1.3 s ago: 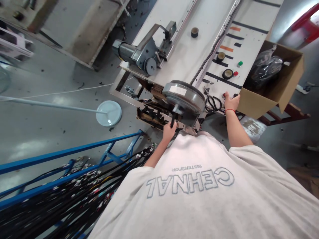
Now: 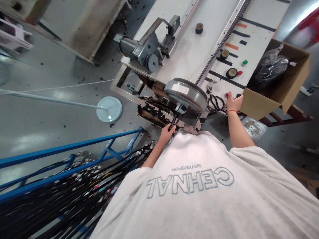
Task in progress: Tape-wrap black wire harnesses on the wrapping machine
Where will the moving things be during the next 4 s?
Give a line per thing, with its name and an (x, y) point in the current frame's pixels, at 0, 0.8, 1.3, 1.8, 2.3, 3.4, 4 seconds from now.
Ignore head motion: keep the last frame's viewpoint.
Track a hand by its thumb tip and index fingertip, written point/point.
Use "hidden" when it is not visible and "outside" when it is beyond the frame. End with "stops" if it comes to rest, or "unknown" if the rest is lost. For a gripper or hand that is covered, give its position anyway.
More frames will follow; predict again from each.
left hand: (175, 126)/(174, 131) (181, 116)/(180, 121) (176, 113)/(179, 120) (178, 123)/(180, 123) (177, 124)/(178, 126) (173, 126)/(176, 129) (178, 114)/(181, 121)

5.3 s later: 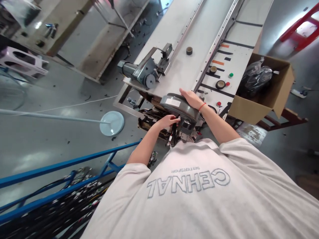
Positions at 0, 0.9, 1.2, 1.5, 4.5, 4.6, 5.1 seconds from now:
black wire harness with connectors: (175, 123) (167, 117) (187, 85) (187, 80) (161, 161) (158, 162) (107, 153)
black-handled scissors: hidden (175, 125) (209, 117) (206, 104) stops
left hand: (182, 120)/(178, 122) (164, 114)/(163, 112) (165, 115)/(164, 121) (166, 124)/(161, 129) (153, 169)/(164, 174) (149, 175)/(163, 178) (86, 182)/(118, 161)
right hand: (178, 87)/(182, 101) (169, 120)/(172, 138) (201, 116)/(205, 126) (199, 105)/(202, 112) (202, 44)/(207, 46) unknown

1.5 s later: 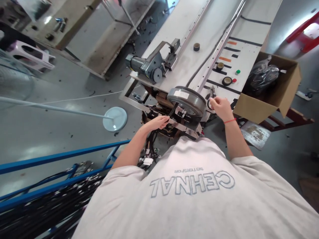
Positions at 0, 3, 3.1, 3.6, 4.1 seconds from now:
black wire harness with connectors: (194, 75) (166, 154) (163, 155) (116, 140) hidden
left hand: (172, 117)/(167, 123) (158, 161)/(168, 167) (154, 166)/(166, 170) (100, 163)/(127, 148) (123, 229)/(133, 216)
right hand: (206, 100)/(208, 108) (210, 41)/(215, 43) unknown

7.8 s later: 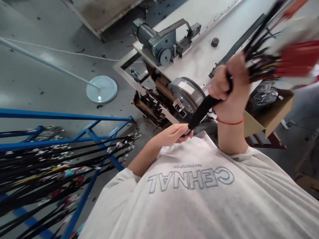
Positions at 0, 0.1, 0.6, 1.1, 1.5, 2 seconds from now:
black wire harness with connectors: (204, 108) (198, 110) (163, 144) (176, 109) (175, 105) (173, 111)
left hand: (190, 127)/(191, 137) (192, 129)/(191, 138) (143, 151)/(142, 157) (170, 112)/(170, 118) (172, 106)/(173, 110) (171, 114)/(172, 117)
right hand: (228, 60)/(229, 84) (212, 64)/(217, 86) (171, 123)/(173, 124) (191, 102)/(190, 101) (180, 111)/(180, 112) (169, 103)/(173, 105)

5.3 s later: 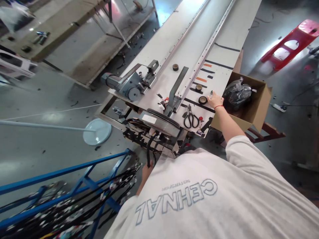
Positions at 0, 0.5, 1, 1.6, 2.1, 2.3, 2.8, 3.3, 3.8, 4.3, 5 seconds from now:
right hand: (208, 96)/(213, 91) (209, 97)/(214, 91) (206, 115)/(218, 114) (207, 113)/(220, 113) stops

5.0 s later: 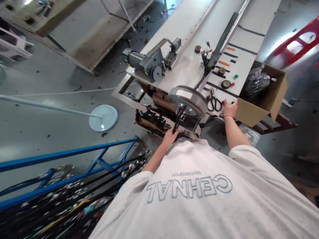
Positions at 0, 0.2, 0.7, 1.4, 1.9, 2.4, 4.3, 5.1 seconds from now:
black wire harness with connectors: (177, 122) (178, 121) (179, 121) (178, 120) (180, 120) (177, 118) (196, 89) (204, 89)
left hand: (179, 130)/(178, 133) (179, 128)/(179, 131) (179, 128)/(177, 133) (179, 128)/(178, 133) (175, 119)/(179, 121) (175, 111)/(177, 118) (184, 128)/(183, 131) (176, 114)/(182, 116)
right hand: (225, 100)/(236, 100) (225, 101)/(236, 100) (225, 101)/(236, 100) (225, 101)/(236, 101) (204, 82)/(203, 84) (173, 83)/(179, 94) (207, 108)/(211, 114) (226, 113)/(224, 113)

